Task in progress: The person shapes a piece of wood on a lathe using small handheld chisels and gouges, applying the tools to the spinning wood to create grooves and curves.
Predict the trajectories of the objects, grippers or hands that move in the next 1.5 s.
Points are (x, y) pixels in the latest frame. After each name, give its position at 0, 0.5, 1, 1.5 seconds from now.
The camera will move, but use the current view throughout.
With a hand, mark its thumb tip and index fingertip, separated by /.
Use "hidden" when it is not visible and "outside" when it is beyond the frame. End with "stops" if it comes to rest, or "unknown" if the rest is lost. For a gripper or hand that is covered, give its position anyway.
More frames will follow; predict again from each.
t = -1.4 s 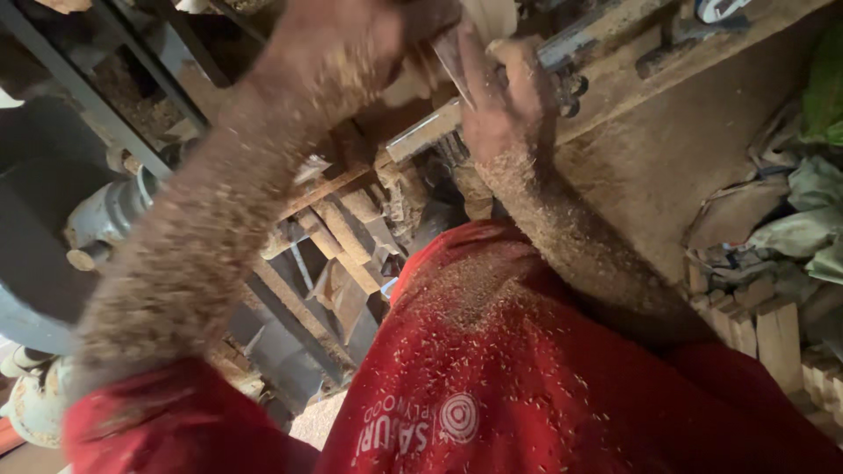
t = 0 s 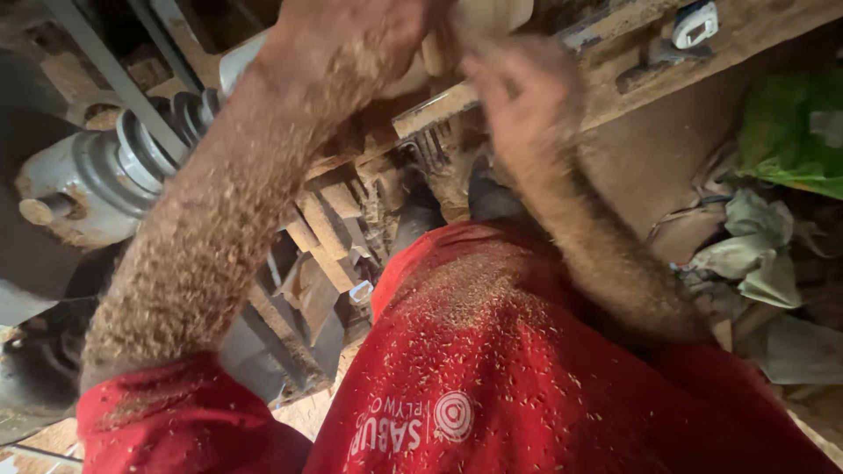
right hand: (476, 60)/(484, 31) (458, 1)/outside unknown

